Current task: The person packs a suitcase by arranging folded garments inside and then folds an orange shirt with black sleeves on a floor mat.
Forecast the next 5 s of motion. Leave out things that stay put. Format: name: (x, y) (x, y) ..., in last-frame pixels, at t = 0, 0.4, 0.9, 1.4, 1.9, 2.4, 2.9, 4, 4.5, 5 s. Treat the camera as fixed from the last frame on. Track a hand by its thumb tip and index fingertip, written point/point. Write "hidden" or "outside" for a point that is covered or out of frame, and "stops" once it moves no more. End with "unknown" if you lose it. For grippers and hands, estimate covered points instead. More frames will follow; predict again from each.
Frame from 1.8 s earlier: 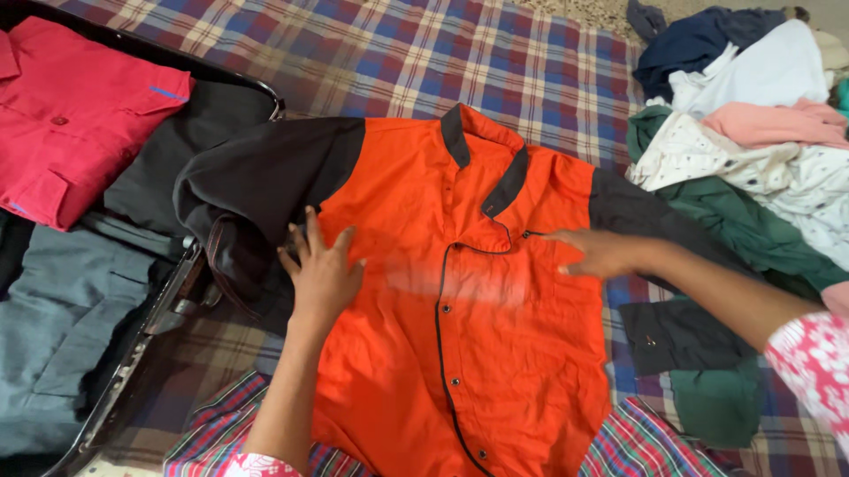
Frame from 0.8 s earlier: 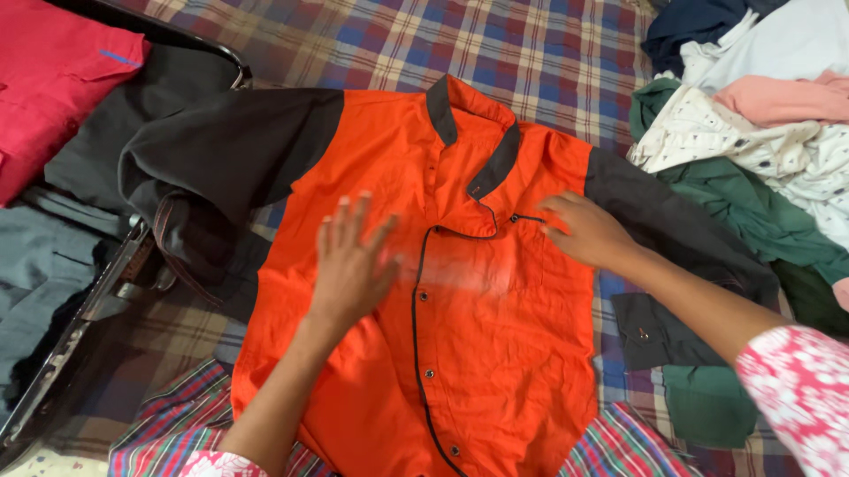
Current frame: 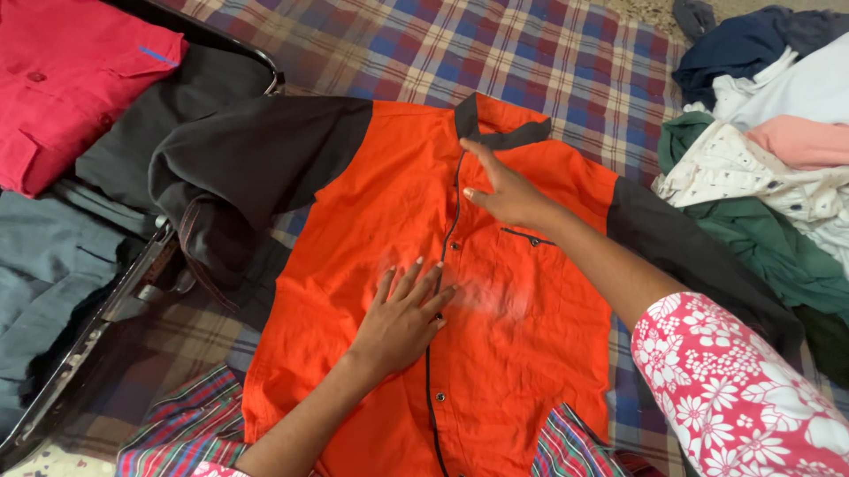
orange shirt with black sleeves: (444, 311) (445, 315) (445, 315) (445, 315) (444, 317) (460, 292) (455, 296) (470, 329) (450, 345) (447, 326)
left hand: (442, 322)/(452, 285) (441, 324)/(453, 286) (439, 322)/(450, 285) (414, 385)/(419, 336) (364, 462)/(363, 444) (384, 349)/(362, 322) (331, 425)/(356, 347) (249, 461)/(240, 451) outside outside
right hand: (466, 192)/(465, 141) (525, 265)/(525, 204) (580, 349)/(582, 299) outside/(507, 449) outside (592, 350)/(588, 331) (543, 346)/(535, 325) outside (482, 471)/(485, 426) (491, 473)/(493, 457)

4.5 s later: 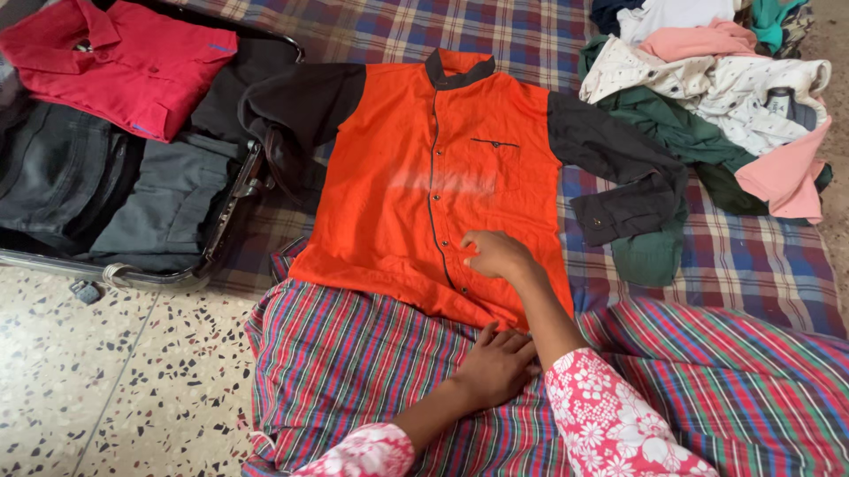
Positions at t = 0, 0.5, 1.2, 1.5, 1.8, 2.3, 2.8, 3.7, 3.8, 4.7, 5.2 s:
left hand: (536, 370)/(539, 341) (505, 349)/(504, 319) (492, 375)/(488, 368) (426, 295)/(426, 289) (363, 282)/(342, 256) (329, 283)/(338, 249) (318, 327)/(323, 328) (371, 195)/(368, 183) (369, 199)/(365, 186) (429, 159)/(419, 151) (443, 159)/(431, 136)
right hand: (468, 263)/(468, 243) (479, 281)/(480, 276) (471, 334)/(492, 314) (460, 322)/(458, 305) (458, 327)/(447, 279) (440, 323)/(428, 265) (426, 307)/(415, 297) (442, 238)/(437, 225) (460, 220)/(457, 204) (496, 195)/(507, 170) (503, 195)/(515, 173)

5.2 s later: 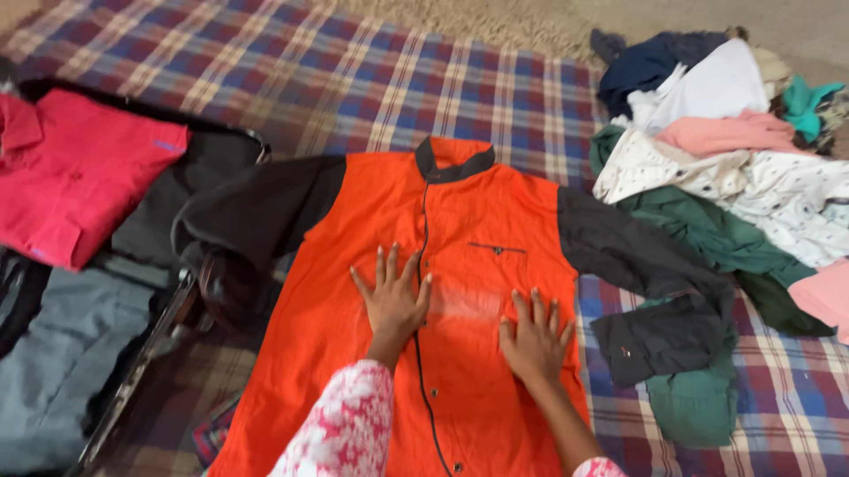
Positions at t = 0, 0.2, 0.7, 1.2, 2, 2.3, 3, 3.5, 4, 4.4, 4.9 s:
left hand: (429, 282)/(414, 252) (431, 287)/(413, 257) (419, 288)/(403, 257) (353, 198)/(344, 175) (437, 225)/(423, 196) (421, 265)/(412, 260) (428, 276)/(416, 265) (423, 272)/(419, 270) stops
right hand: (506, 322)/(520, 293) (479, 301)/(499, 277) (426, 270)/(438, 243) (429, 272)/(443, 245) (427, 270)/(442, 244) (430, 273)/(448, 254) (431, 273)/(434, 265) (431, 271)/(436, 269) (435, 271)/(437, 267) stops

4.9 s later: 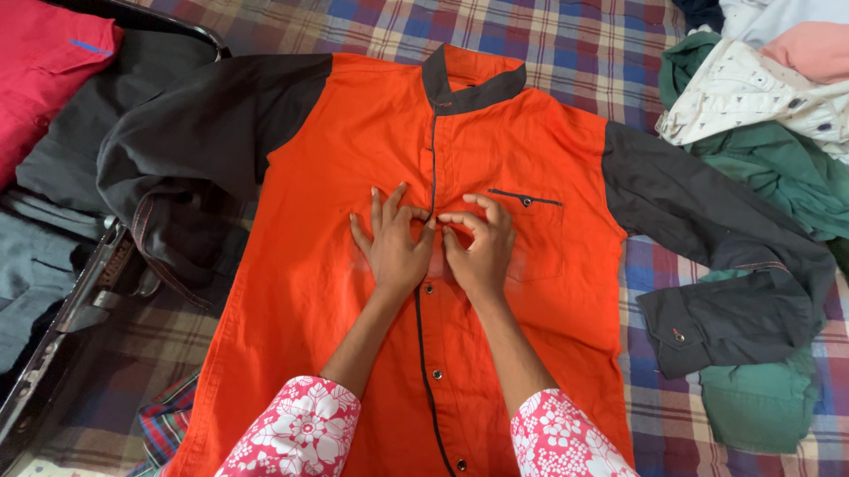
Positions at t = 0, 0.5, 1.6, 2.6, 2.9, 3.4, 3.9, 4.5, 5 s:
orange shirt with black sleeves: (430, 289) (431, 287) (433, 284) (438, 293) (438, 292) (440, 294) (440, 295) (440, 292) (438, 271)
left hand: (433, 224)/(425, 222) (429, 223)/(426, 220) (417, 314)/(402, 276) (433, 297)/(426, 296) (430, 296)/(427, 296) (432, 299)/(425, 302) (437, 300)/(429, 301) (440, 294)/(441, 287) (440, 293)/(435, 247)
right hand: (446, 230)/(443, 221) (447, 230)/(443, 220) (452, 230)/(452, 227) (443, 295)/(446, 288) (437, 297)/(445, 292) (440, 296)/(449, 294) (440, 300)/(446, 295) (453, 307)/(453, 290) (439, 289)/(451, 266)

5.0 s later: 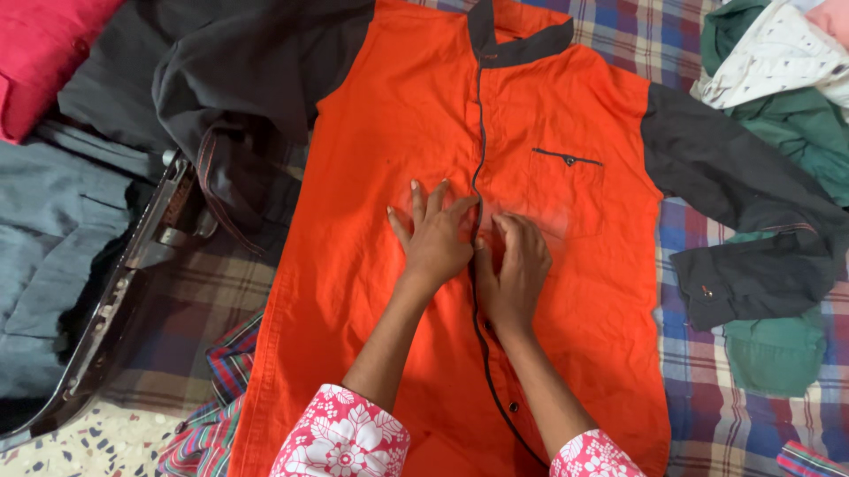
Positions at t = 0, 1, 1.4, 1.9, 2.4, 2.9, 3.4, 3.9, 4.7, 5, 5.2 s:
orange shirt with black sleeves: (479, 225) (481, 249) (478, 262) (480, 270) (480, 255) (482, 250) (481, 253) (480, 256) (480, 247) (472, 248) (476, 222)
left hand: (477, 247)/(475, 201) (447, 277)/(455, 262) (474, 362)/(457, 313) (478, 350)/(465, 343) (475, 339)/(464, 335) (478, 335)/(470, 338) (481, 335)/(472, 333) (484, 338)/(479, 335) (331, 280)/(304, 271) (281, 214)/(262, 214) (253, 167)/(259, 162)
right hand: (482, 242)/(496, 220) (496, 251)/(500, 224) (489, 317)/(492, 307) (484, 355)/(492, 351) (481, 344)/(496, 341) (487, 340)/(500, 340) (489, 347)/(496, 343) (491, 349)/(495, 341) (613, 310)/(617, 298) (637, 285)/(637, 274) (660, 251)/(664, 234)

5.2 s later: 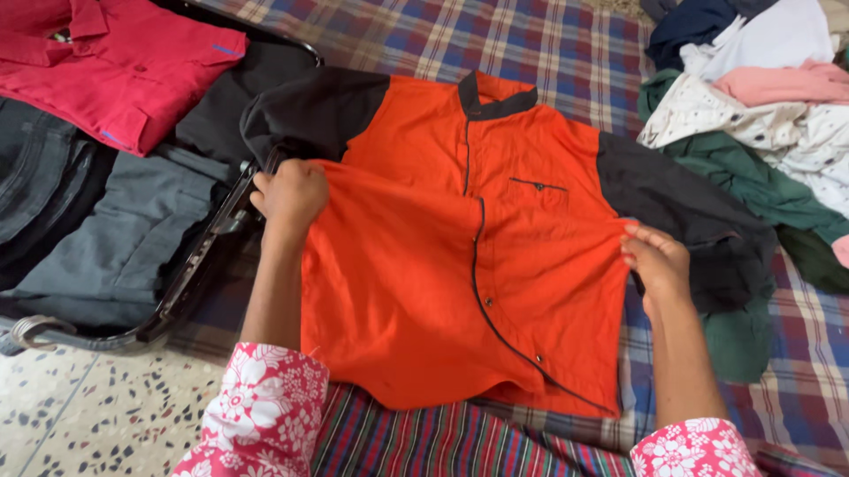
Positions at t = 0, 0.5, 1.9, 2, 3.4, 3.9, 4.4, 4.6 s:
left hand: (315, 174)/(317, 174) (456, 258)/(445, 227) (485, 265)/(481, 266) (484, 266)/(481, 267) (491, 277)/(489, 266) (530, 316)/(540, 303) (536, 316)/(552, 307) (541, 313)/(549, 308)
right hand: (624, 241)/(627, 230) (591, 233)/(598, 202) (493, 263)/(500, 262) (493, 263)/(500, 262) (533, 286)/(517, 281) (553, 324)/(549, 312) stops

